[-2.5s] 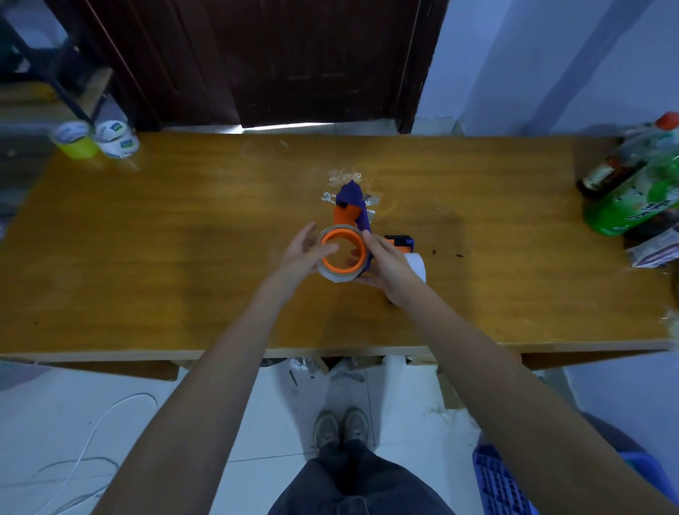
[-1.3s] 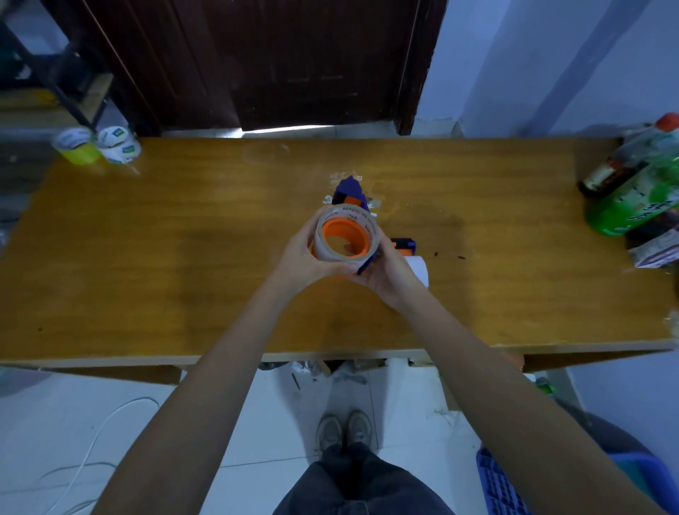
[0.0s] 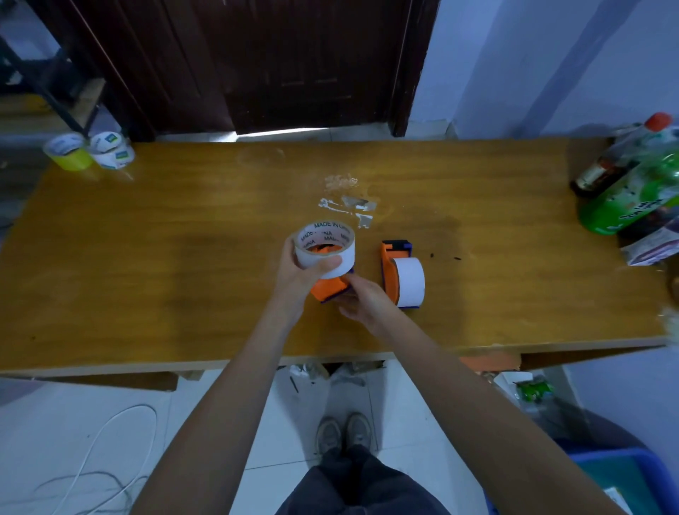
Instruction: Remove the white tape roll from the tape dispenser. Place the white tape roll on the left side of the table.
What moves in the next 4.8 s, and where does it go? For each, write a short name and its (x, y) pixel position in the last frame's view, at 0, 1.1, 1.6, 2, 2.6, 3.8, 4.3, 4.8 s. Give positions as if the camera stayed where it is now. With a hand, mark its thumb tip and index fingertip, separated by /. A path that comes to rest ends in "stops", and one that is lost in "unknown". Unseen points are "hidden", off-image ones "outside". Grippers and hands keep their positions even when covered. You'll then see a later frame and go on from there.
white tape roll with black core lettering: (325, 248) (327, 284) (250, 292) (141, 321) outside (29, 196) (47, 189) (40, 184)
orange and blue tape dispenser: (330, 279) (346, 264) (346, 272) stops
left hand: (341, 261)/(317, 232) (342, 297)/(326, 268) (275, 309)/(231, 275) (109, 336)/(114, 332) outside (1, 192)/(15, 197) (18, 182)/(33, 188) (49, 224)/(47, 199)
right hand: (340, 272)/(333, 277) (362, 280)/(345, 294) (270, 284)/(269, 291) (155, 319)/(172, 308) outside/(19, 321) (31, 192)/(55, 200) (58, 184)/(75, 191) (63, 157)/(59, 147)

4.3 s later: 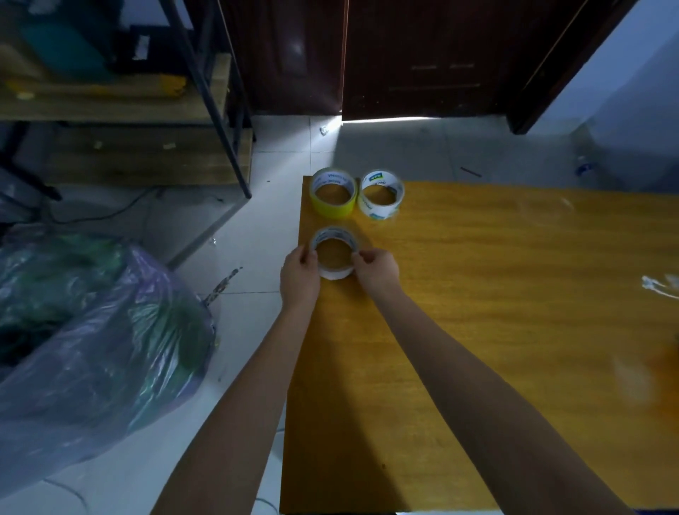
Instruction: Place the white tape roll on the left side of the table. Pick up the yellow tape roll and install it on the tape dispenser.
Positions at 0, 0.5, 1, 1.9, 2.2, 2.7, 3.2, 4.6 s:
white tape roll with black core lettering: (334, 253) (334, 252) (324, 203) (321, 196) stops
yellow tape roll: (333, 193) (329, 190) (363, 167) (505, 330) (619, 409) outside outside outside
left hand: (313, 248)/(309, 247) (353, 304)/(342, 268) (348, 245)/(332, 208) (489, 327)/(469, 311) (608, 409)/(578, 384) outside outside outside
right hand: (355, 251)/(358, 254) (345, 210)/(332, 193) (379, 200)/(371, 184) (534, 363)/(517, 355) (660, 456)/(623, 438) outside outside outside

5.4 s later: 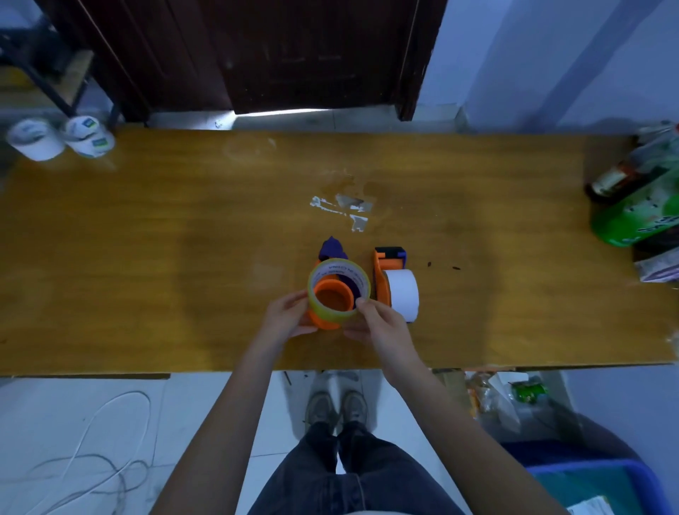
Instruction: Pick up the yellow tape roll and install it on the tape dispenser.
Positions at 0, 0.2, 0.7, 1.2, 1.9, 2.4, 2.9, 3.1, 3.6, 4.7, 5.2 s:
orange and blue tape dispenser: (332, 285) (331, 285) (330, 288) (330, 285) (333, 285) (329, 282) (325, 281) (331, 282) (339, 295) (335, 306) (340, 308)
yellow tape roll: (338, 290) (334, 291) (333, 295) (327, 299) (327, 303) (321, 302) (322, 301) (325, 300) (340, 317) (348, 335) (356, 337)
left hand: (313, 298)/(310, 295) (309, 297)/(309, 294) (312, 286)/(314, 295) (305, 290)/(312, 298) (315, 281)/(313, 274) (323, 275)/(317, 265) (316, 325)/(303, 296) (308, 313)/(302, 304) (337, 295)/(329, 302) (303, 208)/(309, 213) (312, 200)/(316, 206)
right hand: (357, 297)/(347, 301) (351, 298)/(341, 303) (347, 304)/(347, 303) (355, 314)/(352, 297) (362, 314)/(361, 304) (355, 313)/(359, 309) (339, 298)/(347, 276) (339, 296)/(346, 286) (328, 318)/(333, 302) (332, 335)/(330, 303) (336, 338)/(331, 303)

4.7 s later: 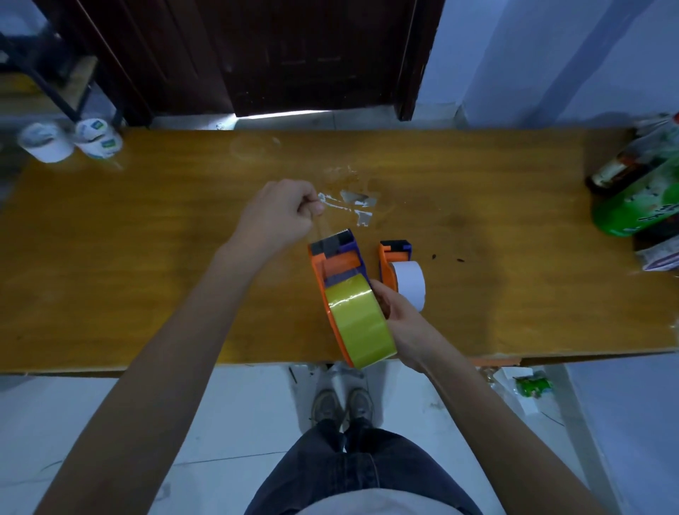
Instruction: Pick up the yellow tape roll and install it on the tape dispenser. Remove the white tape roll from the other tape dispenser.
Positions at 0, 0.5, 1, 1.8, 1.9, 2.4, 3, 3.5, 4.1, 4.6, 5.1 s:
orange and blue tape dispenser: (346, 293) (351, 294) (355, 295) (351, 300) (354, 297) (339, 281) (333, 261) (332, 262) (328, 264) stops
yellow tape roll: (360, 321) (367, 322) (375, 323) (380, 323) (383, 319) (355, 304) (334, 286) stops
orange and blue tape dispenser: (396, 270) (396, 270) (396, 270) (396, 270) (396, 270) (396, 270) (396, 270) (396, 270) (391, 270) (399, 271) (418, 257)
left hand: (313, 199)/(319, 205) (322, 192)/(325, 198) (327, 179)/(333, 183) (335, 258)/(352, 269) (327, 255)/(342, 267) (341, 285)/(322, 253) (333, 259)/(309, 231) (329, 263)/(311, 236) (323, 254)/(298, 236) (428, 276)/(386, 258) (402, 266)/(401, 263)
right hand: (344, 322)/(341, 290) (348, 324)/(343, 290) (362, 321)/(350, 297) (349, 329)/(363, 330) (343, 306)/(340, 309) (341, 290)/(325, 285) (349, 283)/(349, 287) (350, 282)/(349, 286) (402, 257)/(402, 253) (420, 288)/(409, 306) (431, 277)/(433, 284)

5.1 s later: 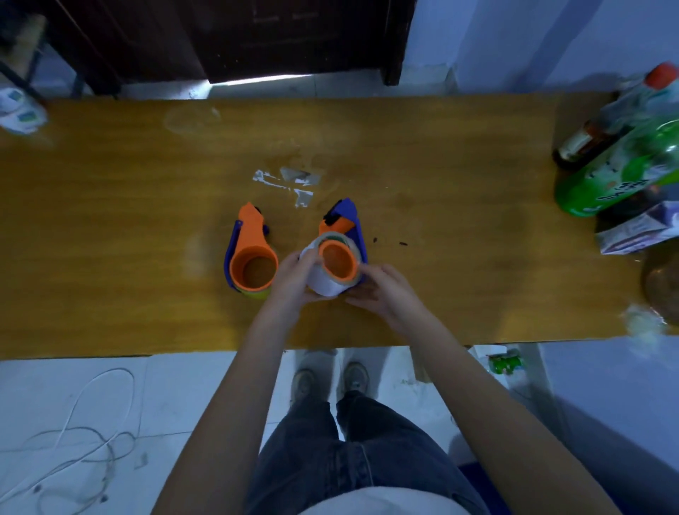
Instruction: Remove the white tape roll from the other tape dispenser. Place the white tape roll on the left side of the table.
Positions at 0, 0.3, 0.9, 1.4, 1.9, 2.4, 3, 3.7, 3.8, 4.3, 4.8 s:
orange and blue tape dispenser: (341, 243) (332, 238) (325, 234) (333, 236) (343, 241) (348, 239) (329, 249) stops
white tape roll with green core: (331, 264) (327, 261) (318, 259) (320, 259) (325, 235) (292, 238) (305, 232) (288, 243) (272, 247) (172, 269) outside
left hand: (321, 254)/(321, 250) (305, 260)/(319, 247) (330, 298)/(308, 228) (331, 301)/(314, 230) (339, 279)/(318, 196) (305, 246)/(282, 226) (326, 250)/(295, 210) (312, 270)/(277, 220) (299, 274)/(258, 226) (145, 297)/(143, 287) outside
right hand: (355, 265)/(360, 272) (353, 254)/(343, 257) (342, 256)/(347, 248) (355, 257)/(344, 257) (366, 261)/(350, 258) (368, 259)/(348, 257) (334, 262)/(338, 266) (350, 258)/(361, 256) (369, 238)/(363, 238) (191, 261)/(190, 248) (5, 350)/(30, 322)

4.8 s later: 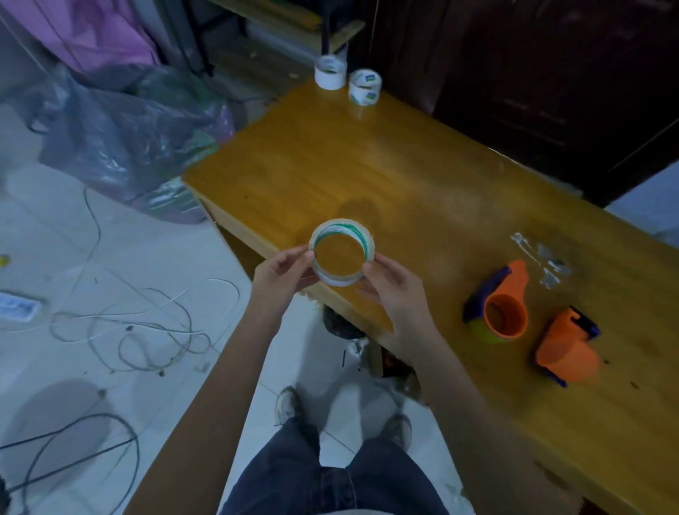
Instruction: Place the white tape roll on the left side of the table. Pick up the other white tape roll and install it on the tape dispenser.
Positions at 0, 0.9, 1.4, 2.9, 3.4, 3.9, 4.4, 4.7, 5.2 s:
white tape roll with green core: (342, 252) (314, 167) (335, 148) (362, 115) (365, 88) (362, 92) (362, 92) hidden hidden
white tape roll with green logos: (365, 87) (365, 87) (365, 87) (393, 94) (387, 94) (384, 152) (449, 281) (512, 379) (595, 401)
left hand: (310, 254)/(312, 249) (276, 128)/(278, 134) (307, 104)/(309, 110) (343, 109)/(351, 86) (361, 54)/(363, 59) (369, 129)/(370, 134) (435, 257)/(440, 259) (503, 359)/(506, 356) (592, 383)/(585, 373)
right hand: (363, 264)/(368, 251) (308, 146)/(318, 151) (334, 119)/(340, 131) (393, 93)/(394, 91) (388, 114)/(382, 103) (380, 157)/(401, 167) (448, 299)/(440, 301) (521, 411)/(507, 410) (619, 432)/(604, 431)

